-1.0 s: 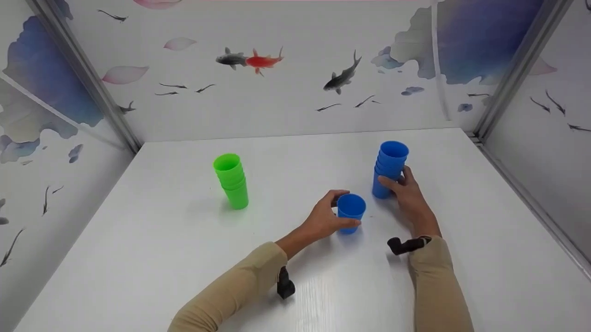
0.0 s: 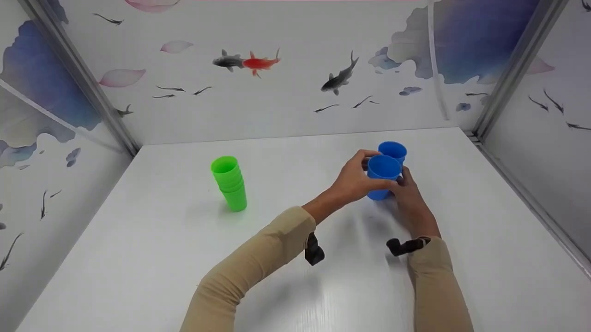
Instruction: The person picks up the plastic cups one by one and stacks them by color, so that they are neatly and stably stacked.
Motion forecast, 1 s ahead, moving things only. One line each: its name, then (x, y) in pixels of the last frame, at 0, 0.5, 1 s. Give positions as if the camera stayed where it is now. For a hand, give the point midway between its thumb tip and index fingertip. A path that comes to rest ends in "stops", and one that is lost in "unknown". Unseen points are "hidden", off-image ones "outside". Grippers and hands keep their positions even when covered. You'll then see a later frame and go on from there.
blue plastic cup: (383, 175) (403, 149) (394, 131)
left hand: (389, 169) (411, 142) (401, 125)

